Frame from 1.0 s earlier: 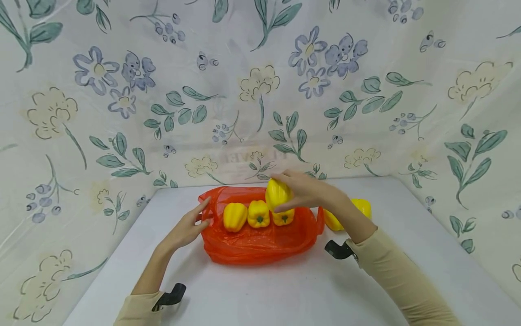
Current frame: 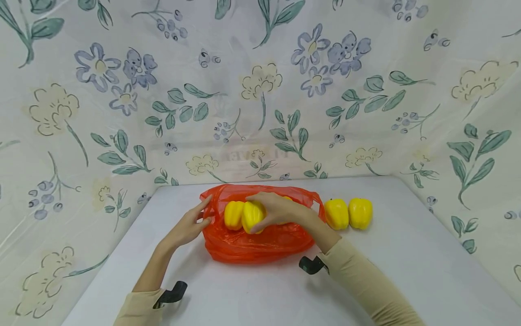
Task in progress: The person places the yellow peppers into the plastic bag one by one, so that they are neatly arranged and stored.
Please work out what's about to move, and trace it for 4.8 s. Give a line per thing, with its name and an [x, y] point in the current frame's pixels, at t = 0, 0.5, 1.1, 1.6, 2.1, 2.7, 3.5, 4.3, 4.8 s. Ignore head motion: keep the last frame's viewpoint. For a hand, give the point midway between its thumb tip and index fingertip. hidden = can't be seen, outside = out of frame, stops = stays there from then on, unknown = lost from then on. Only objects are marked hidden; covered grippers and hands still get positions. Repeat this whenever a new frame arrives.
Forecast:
yellow bell pepper: [253, 217] [238, 228] [228, 237] [229, 239] stops
right hand: [242, 215] [227, 227] [217, 238] [219, 239] [238, 226] [298, 203] [344, 201] [346, 211] [347, 211]

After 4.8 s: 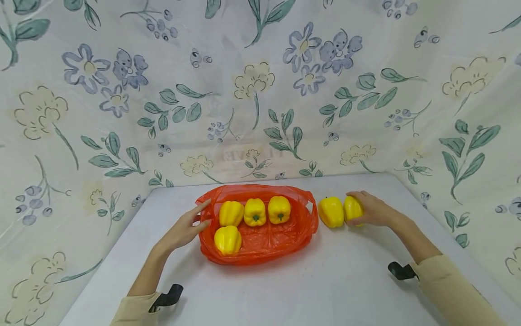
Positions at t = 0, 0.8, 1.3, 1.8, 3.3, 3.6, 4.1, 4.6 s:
yellow bell pepper: [354, 210] [355, 209] [358, 205] [349, 193] [284, 196] [275, 201] [262, 212] [255, 225]
right hand: [342, 209] [344, 208] [348, 202] [337, 191] [272, 196] [262, 201] [249, 211] [242, 224]

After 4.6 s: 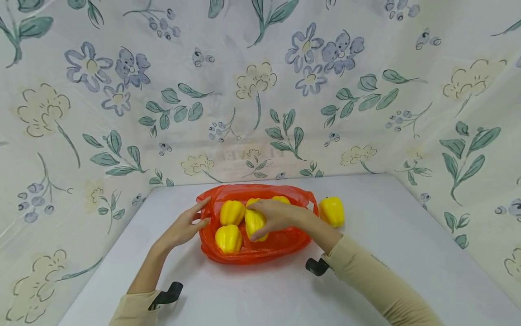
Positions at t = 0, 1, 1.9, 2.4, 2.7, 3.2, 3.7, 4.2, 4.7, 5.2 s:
yellow bell pepper: [256, 225] [255, 236] stops
right hand: [243, 223] [242, 236] [250, 227] [275, 213] [292, 204] [312, 200] [321, 205] [323, 210] stops

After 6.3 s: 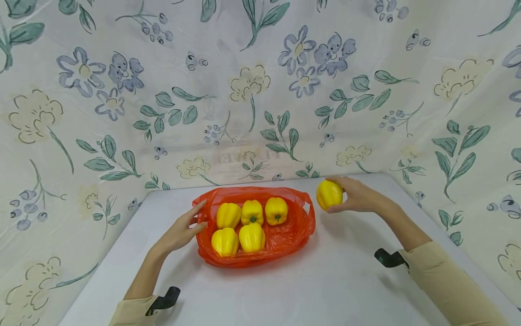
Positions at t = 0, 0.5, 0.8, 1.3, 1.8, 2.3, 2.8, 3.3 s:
yellow bell pepper: [330, 195] [319, 191] [311, 189] [296, 199] [286, 211] [283, 224] [281, 233] [280, 235]
right hand: [321, 195] [311, 192] [303, 190] [286, 200] [276, 213] [274, 224] [271, 233] [271, 235]

